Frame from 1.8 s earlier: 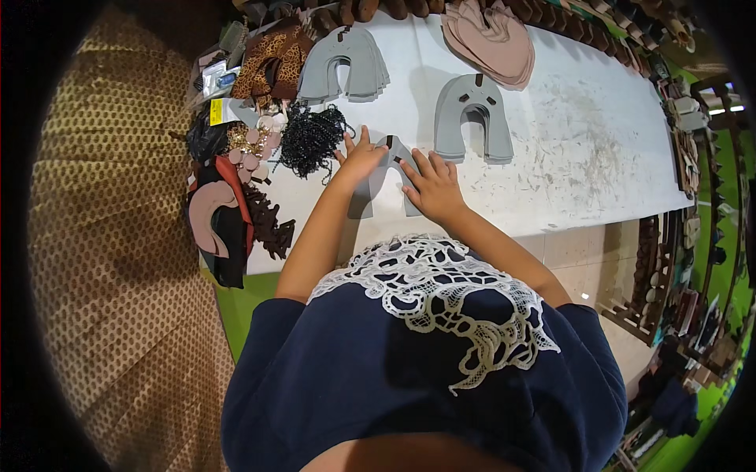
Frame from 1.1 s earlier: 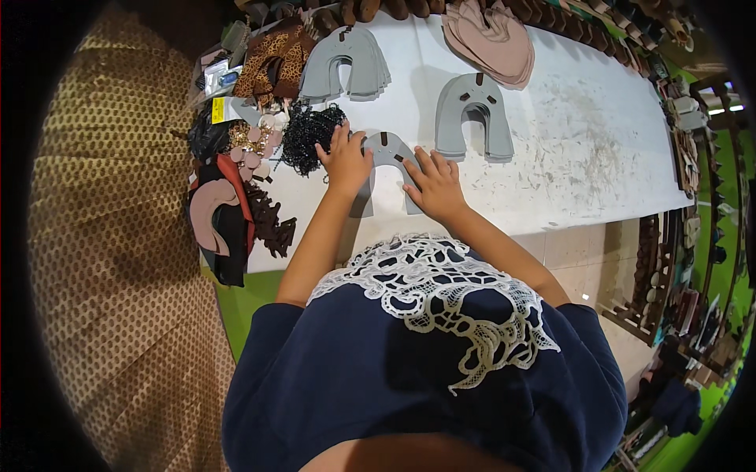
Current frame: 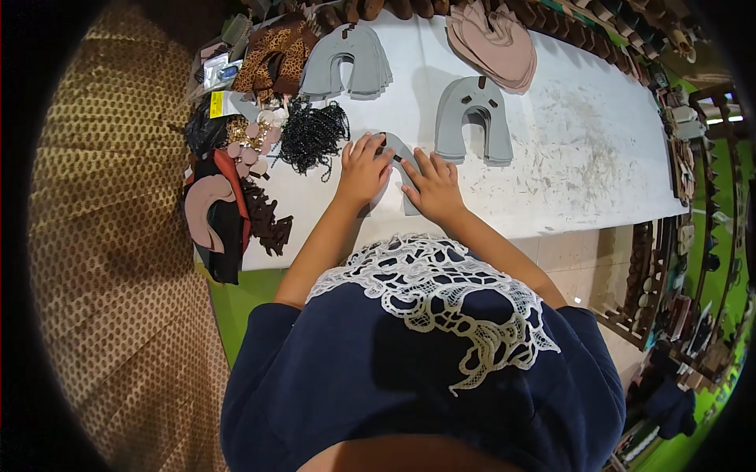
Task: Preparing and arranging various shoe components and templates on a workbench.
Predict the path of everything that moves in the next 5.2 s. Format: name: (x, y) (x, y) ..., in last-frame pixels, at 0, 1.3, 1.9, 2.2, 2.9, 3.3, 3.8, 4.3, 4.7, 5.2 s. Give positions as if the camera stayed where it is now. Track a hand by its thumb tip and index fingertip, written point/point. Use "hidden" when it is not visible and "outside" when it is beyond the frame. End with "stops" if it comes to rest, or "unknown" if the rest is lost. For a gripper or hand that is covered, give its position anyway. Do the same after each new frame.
small dark brown strip: hidden hidden hidden hidden (296, 195) (311, 188) (348, 182) (366, 178) (370, 172) (374, 163)
left hand: (388, 168)/(393, 153) (385, 191)/(367, 162) (343, 211)/(340, 198) (292, 210)/(291, 203) (298, 205)/(295, 205) (310, 189)/(309, 187) (343, 189)/(342, 185) (363, 184)/(360, 179) (367, 176)/(363, 172) (369, 167)/(365, 165)
right hand: (406, 189)/(406, 162) (406, 189)/(410, 164) (368, 198)/(359, 186) (322, 210)/(318, 205) (311, 198)/(307, 193) (318, 201)/(316, 194) (349, 183)/(350, 176) (366, 176)/(368, 171) (374, 173)/(373, 166) (392, 163)/(391, 156)

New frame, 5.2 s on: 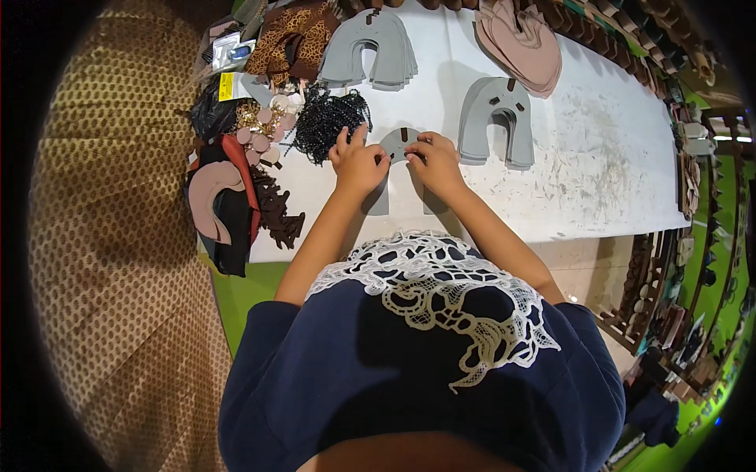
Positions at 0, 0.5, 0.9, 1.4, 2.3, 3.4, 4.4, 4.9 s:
left hand: (385, 160)/(382, 158) (386, 157)/(384, 152) (390, 165)/(393, 157) (389, 165)/(391, 156) (398, 181)/(390, 157) (393, 179)/(377, 150) stops
right hand: (411, 158)/(409, 150) (412, 154)/(411, 140) (404, 145)/(409, 129) (397, 149)/(406, 139) (383, 122)/(402, 141) (402, 141)/(401, 140) (398, 137)/(402, 136) (394, 155)/(399, 132)

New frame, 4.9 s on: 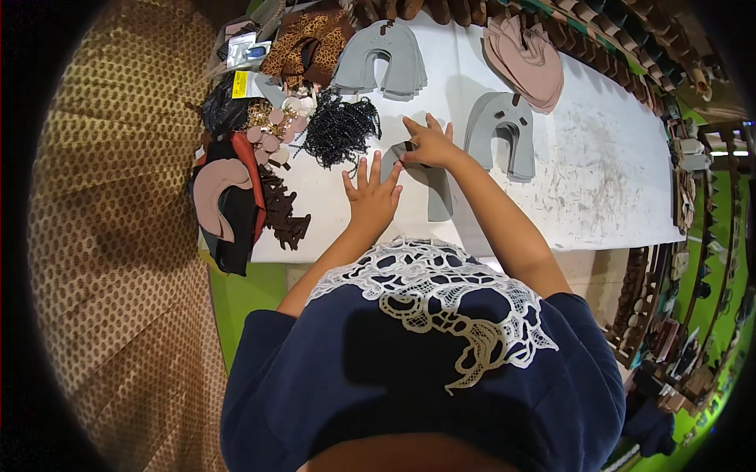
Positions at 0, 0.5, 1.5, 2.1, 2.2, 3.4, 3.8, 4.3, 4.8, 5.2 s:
gray U-shaped shoe upper: (415, 164) (412, 158) (412, 158) (411, 161) (413, 160) (509, 111) stops
small dark brown strip: (397, 164) (397, 164) (397, 164) (397, 165) (400, 164) (492, 114) (483, 116) hidden hidden hidden
left hand: (398, 188)/(400, 164) (397, 189)/(391, 164) (394, 188)/(380, 161) (387, 172)/(380, 171) (390, 173)/(382, 171) (473, 122)/(468, 119) (466, 121)/(456, 112) (490, 138)/(498, 109) (490, 143)/(498, 111) (434, 139)/(432, 117)
right hand: (400, 164)/(406, 142) (429, 150)/(429, 141) (434, 183)/(439, 159) (442, 178)/(444, 171) (445, 178)/(447, 171) (525, 127)/(528, 128) (516, 135)/(521, 133) (493, 138)/(501, 112) (493, 140)/(505, 113) (472, 131)/(480, 106)

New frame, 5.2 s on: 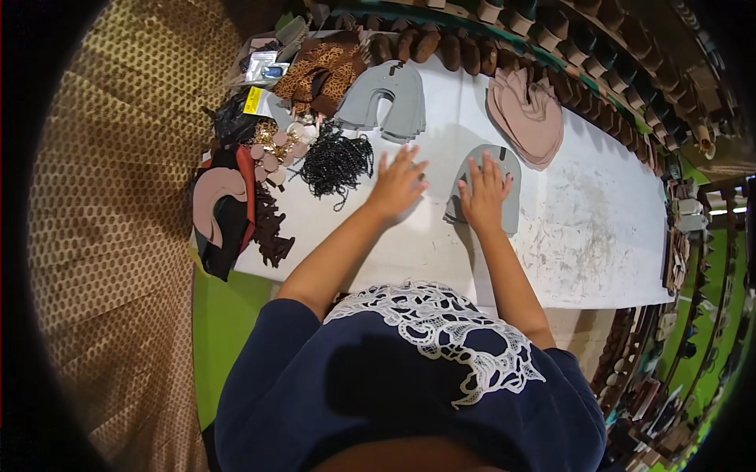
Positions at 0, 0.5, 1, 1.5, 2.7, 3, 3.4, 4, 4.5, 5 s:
gray U-shaped shoe upper: (387, 81) (387, 81) (390, 80) (389, 80) (383, 209) stops
left hand: (424, 184)/(425, 163) (343, 125)/(349, 115) (345, 120)/(348, 116) (340, 117)/(346, 115) (355, 266)/(353, 257) (386, 235)/(384, 205) (383, 241)/(374, 208) (367, 256)/(364, 223) (354, 253)/(356, 235) (322, 253)/(322, 247)
right hand: (462, 180)/(473, 157) (409, 144)/(407, 127) (410, 140)/(411, 129) (417, 134)/(416, 127) (417, 266)/(420, 257) (391, 236)/(394, 209) unknown

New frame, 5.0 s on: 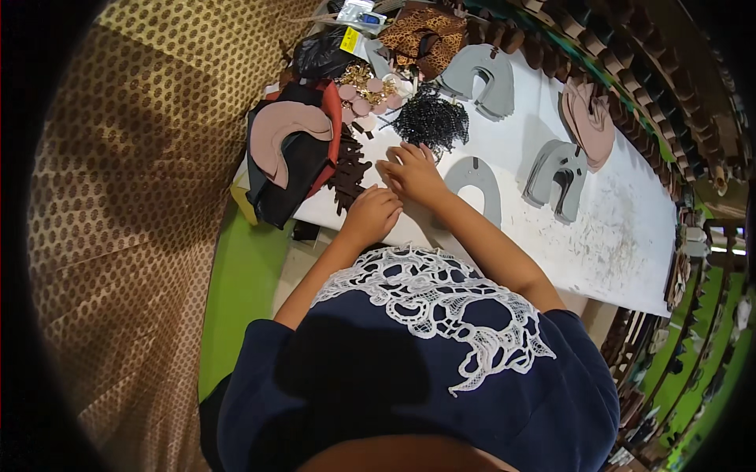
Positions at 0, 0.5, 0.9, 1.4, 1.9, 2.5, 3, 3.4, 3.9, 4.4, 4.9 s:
gray U-shaped shoe upper: (472, 175) (472, 175) (472, 175) (472, 175) (472, 175) (472, 175) (472, 175) (477, 180) (479, 184) stops
small dark brown strip: hidden hidden (375, 159) (418, 179) (466, 201) (469, 182) (474, 182) (474, 183) stops
left hand: (397, 211)/(397, 205) (399, 222)/(398, 217) (392, 207)/(395, 200) (412, 180)/(409, 174) (463, 199)/(459, 194) (454, 180)/(449, 153) (458, 177)/(451, 164) (462, 180)/(456, 171) (466, 189)/(461, 182) (466, 199)/(467, 184) unknown
right hand: (391, 177)/(383, 163) (369, 167)/(353, 160) (387, 159)/(383, 153) (421, 188)/(423, 184) (469, 204)/(471, 201) (476, 185)/(478, 186) (476, 191)/(477, 183) (474, 200)/(478, 184) (473, 203)/(478, 188) (481, 210)/(485, 195) (478, 211)/(482, 192)

